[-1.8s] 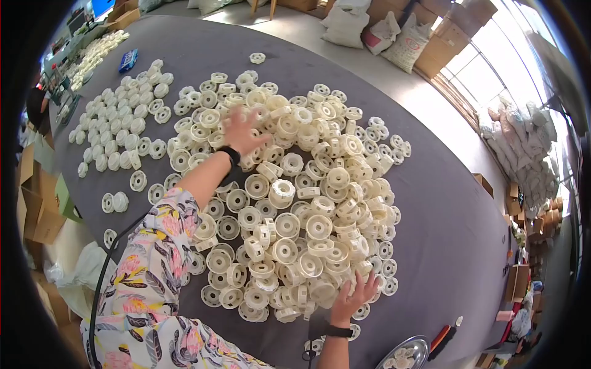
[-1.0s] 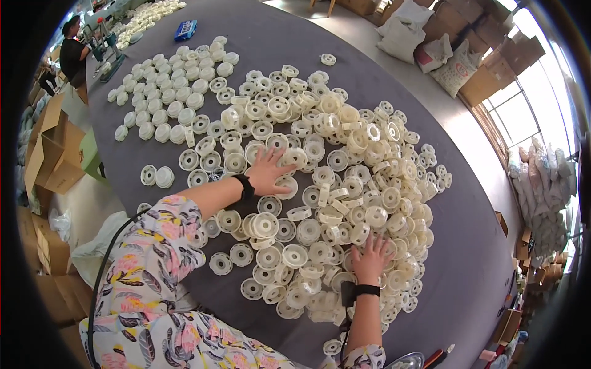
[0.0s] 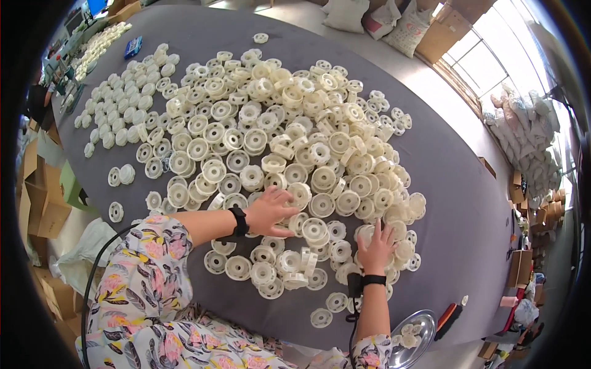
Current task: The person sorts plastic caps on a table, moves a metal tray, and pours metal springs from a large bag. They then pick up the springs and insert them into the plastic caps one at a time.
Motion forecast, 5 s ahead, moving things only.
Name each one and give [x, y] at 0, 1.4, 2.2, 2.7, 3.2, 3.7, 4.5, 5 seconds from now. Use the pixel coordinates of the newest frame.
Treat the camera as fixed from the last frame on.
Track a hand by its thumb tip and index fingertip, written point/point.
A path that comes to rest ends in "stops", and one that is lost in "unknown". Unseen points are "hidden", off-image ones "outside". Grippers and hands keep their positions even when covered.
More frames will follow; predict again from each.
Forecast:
pile of white plastic caps: [291, 161] [307, 144] [307, 153] [303, 166] [298, 173] [298, 190] [273, 182] [251, 153]
left hand: [289, 232]/[303, 205] [326, 119]/[330, 96] [320, 162]/[325, 131] [299, 200]/[309, 179] [288, 247]/[297, 213] [295, 272]/[302, 245] [227, 217]/[222, 191] [190, 167]/[186, 146]
right hand: [361, 237]/[379, 221] [350, 138]/[365, 120] [345, 181]/[370, 162] [324, 217]/[344, 193] [333, 248]/[352, 229] [326, 287]/[343, 268] [267, 244]/[277, 221] [203, 207]/[210, 182]

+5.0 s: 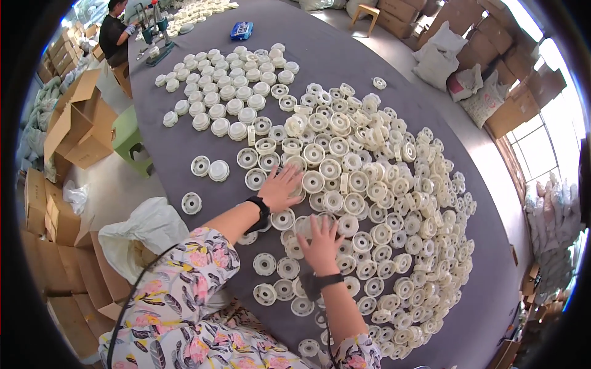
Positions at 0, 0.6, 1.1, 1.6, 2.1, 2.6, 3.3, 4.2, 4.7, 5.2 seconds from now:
pile of white plastic caps: [365, 208] [363, 210] [361, 205] [359, 203] [356, 202] [346, 193] [346, 198] [358, 220] [365, 232] [366, 235]
left hand: [299, 195]/[302, 173] [310, 201]/[315, 177] [339, 142]/[341, 124] [362, 159]/[368, 138] [368, 169]/[376, 150] [326, 134]/[321, 114] [307, 180]/[315, 159] [387, 227]/[402, 214] [388, 272]/[407, 264] [365, 322]/[384, 310]
right hand: [300, 237]/[315, 217] [333, 213]/[350, 197] [364, 203]/[377, 187] [381, 198]/[399, 185] [391, 208]/[404, 197] [383, 219]/[399, 205] [381, 237]/[394, 223] [419, 268]/[433, 266] [360, 327]/[380, 322] [338, 353]/[358, 347]

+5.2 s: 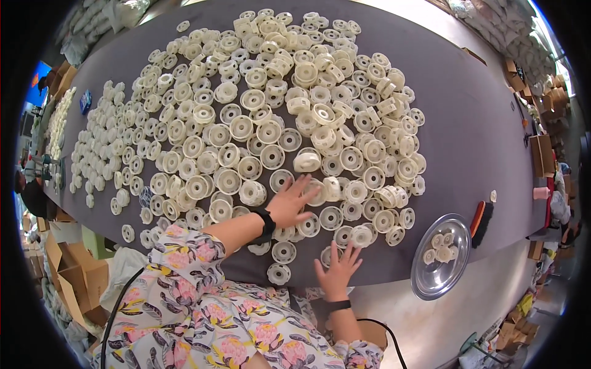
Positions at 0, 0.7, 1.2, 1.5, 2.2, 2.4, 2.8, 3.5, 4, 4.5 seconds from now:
metal coil spring: hidden hidden [143, 200] [143, 200] [147, 191] [138, 205] [127, 230] [130, 232] stops
metal coil spring: hidden hidden hidden hidden hidden hidden [134, 216] [134, 216] [137, 213] [117, 209]
pile of white plastic caps: [277, 134] [287, 136] [259, 125] stops
left hand: [311, 213]/[318, 187] [280, 259]/[295, 242] [234, 273]/[221, 256] [208, 268]/[187, 254] [155, 194]/[145, 187] [142, 199]/[143, 199] [133, 229]/[125, 224] [133, 234]/[125, 226] [151, 217]/[145, 202] [127, 207]/[123, 200]
right hand: [319, 261]/[334, 242] [398, 256]/[419, 248] [317, 251]/[321, 231] [277, 255]/[279, 230] [259, 265]/[264, 248] [232, 263]/[234, 246] [164, 227]/[169, 221] [168, 232]/[171, 228] [160, 218]/[162, 212] [152, 212]/[156, 208]

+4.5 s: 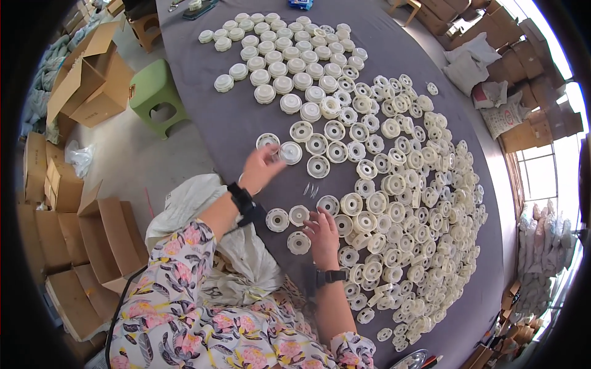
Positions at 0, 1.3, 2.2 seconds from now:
metal coil spring: [273, 155] hidden [319, 161]
metal coil spring: [311, 191] [295, 129] [340, 159]
left hand: [283, 165]/[280, 149] [300, 137]/[296, 127] [320, 188]/[328, 182]
right hand: [322, 215]/[319, 209] [345, 240]/[340, 235] [363, 317]/[353, 313]

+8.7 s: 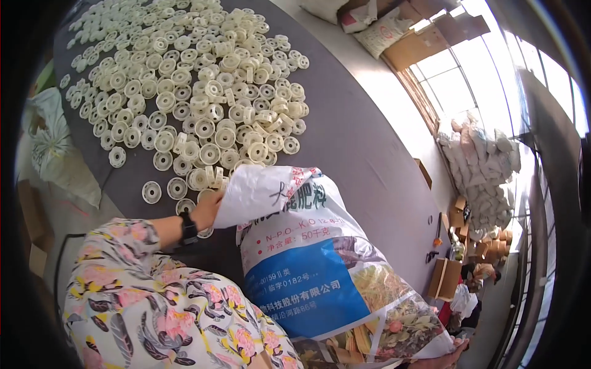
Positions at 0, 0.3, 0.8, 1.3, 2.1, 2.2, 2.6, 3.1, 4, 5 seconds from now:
large white and blue printed bag: [323, 268] [323, 261] [348, 261] [341, 227] [334, 221] [338, 221] [342, 220] [331, 219] [341, 226] [334, 214]
left hand: [231, 203]/[232, 203] [232, 250]/[235, 257] [288, 279]/[297, 285] [316, 260]/[323, 261] [265, 226]/[270, 215] [298, 221]/[306, 210] [290, 216]/[302, 213] [289, 204]/[303, 196] [243, 196]/[259, 189] [109, 106]/[114, 105]
right hand: [410, 354]/[419, 347] [441, 340]/[451, 332] [524, 313]/[522, 299] [493, 230]/[496, 226] [449, 205]/[453, 199] [411, 213]/[419, 195] [292, 283]/[292, 274] [230, 257]/[231, 242] [250, 201]/[271, 201] [147, 123]/[139, 119]

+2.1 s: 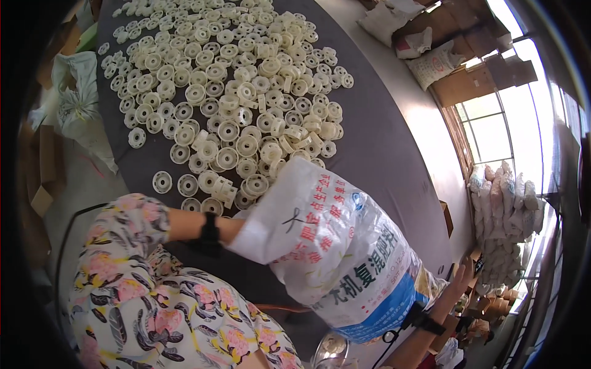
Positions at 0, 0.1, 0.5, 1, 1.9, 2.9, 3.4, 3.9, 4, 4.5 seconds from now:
bunch of metal springs: hidden hidden hidden hidden hidden [151, 105] [136, 56] [132, 51] stops
left hand: [266, 244]/[274, 233] [302, 247]/[313, 237] [298, 236]/[312, 236] [298, 226]/[314, 221] [254, 205]/[272, 202] [137, 86]/[143, 86] [130, 45]/[134, 45] [124, 49]/[128, 48] [123, 51]/[126, 49] [121, 45]/[123, 46]
right hand: [461, 267]/[468, 260] [417, 272]/[432, 254] [276, 305]/[280, 297] [221, 266]/[225, 252] [260, 212]/[281, 217] [173, 111]/[167, 105] [148, 60]/[145, 60] [139, 46]/[140, 49] [136, 44]/[138, 47] [136, 41]/[135, 49]

